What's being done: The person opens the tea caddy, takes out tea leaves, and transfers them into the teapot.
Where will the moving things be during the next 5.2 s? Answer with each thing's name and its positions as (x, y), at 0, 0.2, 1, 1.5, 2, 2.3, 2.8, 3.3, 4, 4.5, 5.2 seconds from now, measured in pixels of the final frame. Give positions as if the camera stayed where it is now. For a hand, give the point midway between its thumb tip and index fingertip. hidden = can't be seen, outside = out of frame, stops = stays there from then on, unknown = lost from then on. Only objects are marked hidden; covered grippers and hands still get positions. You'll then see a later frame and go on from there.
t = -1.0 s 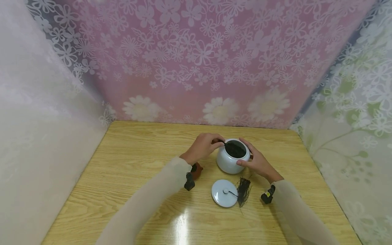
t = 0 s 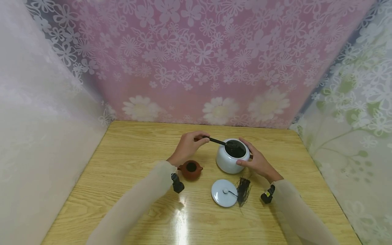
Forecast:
dark tea scoop: (218, 142) (214, 139) (192, 134) (181, 144) (174, 156) (175, 159) (177, 159) (179, 159) (172, 159) (161, 146) (145, 141)
left hand: (214, 138) (210, 137) (185, 131) (174, 140) (168, 151) (168, 154) (173, 154) (177, 157) (168, 157) (154, 147) (141, 143)

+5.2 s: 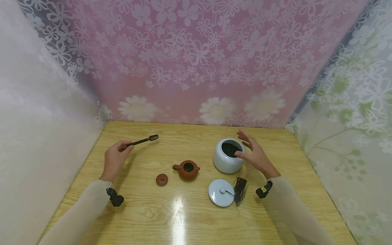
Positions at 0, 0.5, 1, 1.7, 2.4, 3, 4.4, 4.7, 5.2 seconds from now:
small brown clay teapot lid: (162, 180) (162, 180) (162, 180) (162, 180) (162, 179) (163, 180) (188, 165) stops
left hand: (138, 144) (135, 149) (136, 154) (143, 153) (170, 176) (170, 178) (195, 166) stops
right hand: (240, 141) (229, 138) (211, 146) (197, 154) (193, 162) (193, 167) (191, 168) (191, 168) (193, 166)

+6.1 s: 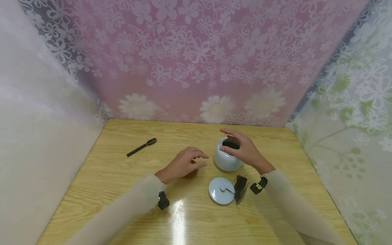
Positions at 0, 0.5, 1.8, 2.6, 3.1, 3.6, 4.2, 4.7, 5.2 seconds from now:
white tea caddy lid with dark tassel: (222, 191) (222, 191) (220, 190) (216, 187) (214, 186) (215, 171) (224, 152) (232, 147) (235, 145)
left hand: (211, 161) (226, 172) (227, 189) (221, 184) (221, 183) (221, 171) (230, 151) (237, 146) (242, 143)
right hand: (224, 139) (238, 141) (241, 148) stops

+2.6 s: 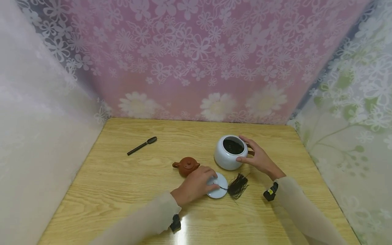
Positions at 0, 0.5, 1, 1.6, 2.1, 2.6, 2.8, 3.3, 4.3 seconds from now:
white tea caddy lid with dark tassel: (216, 186) (215, 185) (216, 170) (225, 150) (232, 146) (235, 143) stops
left hand: (222, 183) (222, 182) (222, 170) (231, 150) (238, 144) (243, 141) stops

